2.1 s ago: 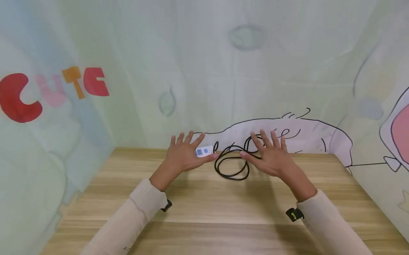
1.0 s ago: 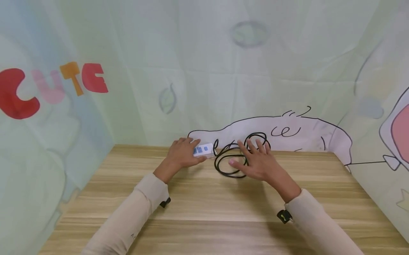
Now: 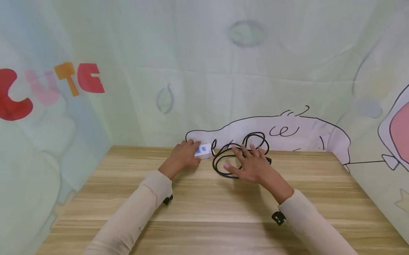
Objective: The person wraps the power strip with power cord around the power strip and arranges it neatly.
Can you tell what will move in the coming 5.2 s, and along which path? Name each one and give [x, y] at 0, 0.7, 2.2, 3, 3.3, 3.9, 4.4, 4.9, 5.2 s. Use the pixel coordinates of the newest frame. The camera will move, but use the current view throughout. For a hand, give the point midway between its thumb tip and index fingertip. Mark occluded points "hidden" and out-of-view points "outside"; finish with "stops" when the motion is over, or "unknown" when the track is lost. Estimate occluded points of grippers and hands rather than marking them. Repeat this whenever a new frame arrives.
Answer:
white power strip with black cord: [201, 150] [201, 150] [202, 149] [202, 149] [202, 150] [204, 150] [204, 148] [206, 144] [209, 144]
left hand: [192, 150] [191, 151] [191, 151] [191, 151] [191, 151] [191, 153] [195, 148] [198, 145] [202, 144]

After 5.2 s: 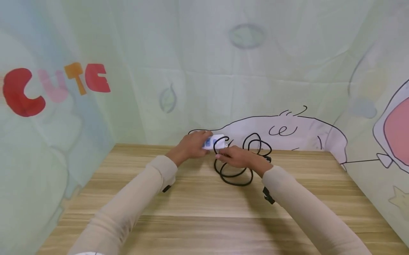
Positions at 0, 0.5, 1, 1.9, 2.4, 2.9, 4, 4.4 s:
white power strip with black cord: [210, 142] [211, 142] [211, 147] [216, 150] [217, 150] [216, 145] [217, 141] [217, 140]
right hand: [212, 158] [209, 156] [213, 154] [218, 143] [218, 140] [216, 138] [217, 153] [218, 156]

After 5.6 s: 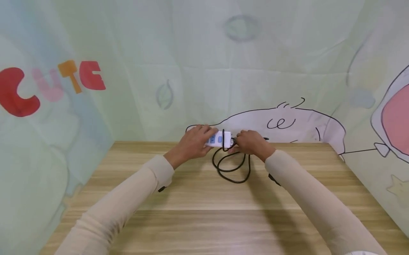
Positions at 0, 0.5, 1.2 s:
right hand: [226, 149] [230, 140] [229, 130]

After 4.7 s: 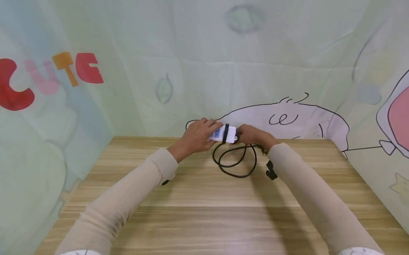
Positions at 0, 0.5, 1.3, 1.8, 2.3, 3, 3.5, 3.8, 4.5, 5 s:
white power strip with black cord: [221, 134] [222, 138] [223, 140] [222, 138] [221, 136] [218, 125] [217, 119] [219, 122] [218, 130] [218, 135]
left hand: [212, 132] [213, 137] [214, 138] [211, 135] [211, 133] [208, 125] [208, 121] [210, 122] [211, 130] [211, 135]
right hand: [225, 141] [229, 136] [219, 126] [216, 125] [218, 123] [212, 135] [214, 143] stops

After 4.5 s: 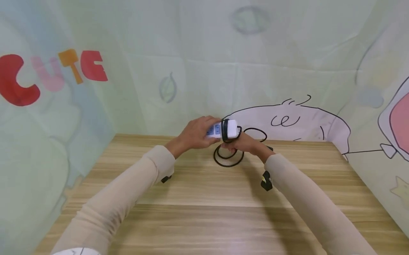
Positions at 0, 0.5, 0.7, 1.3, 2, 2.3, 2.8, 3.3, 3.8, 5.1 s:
white power strip with black cord: [220, 130] [220, 135] [219, 137] [221, 143] [224, 147] [225, 145] [224, 142] [222, 140] [219, 129] [223, 127]
left hand: [213, 130] [213, 135] [211, 138] [213, 143] [215, 145] [215, 144] [210, 141] [209, 137] [207, 133] [213, 129]

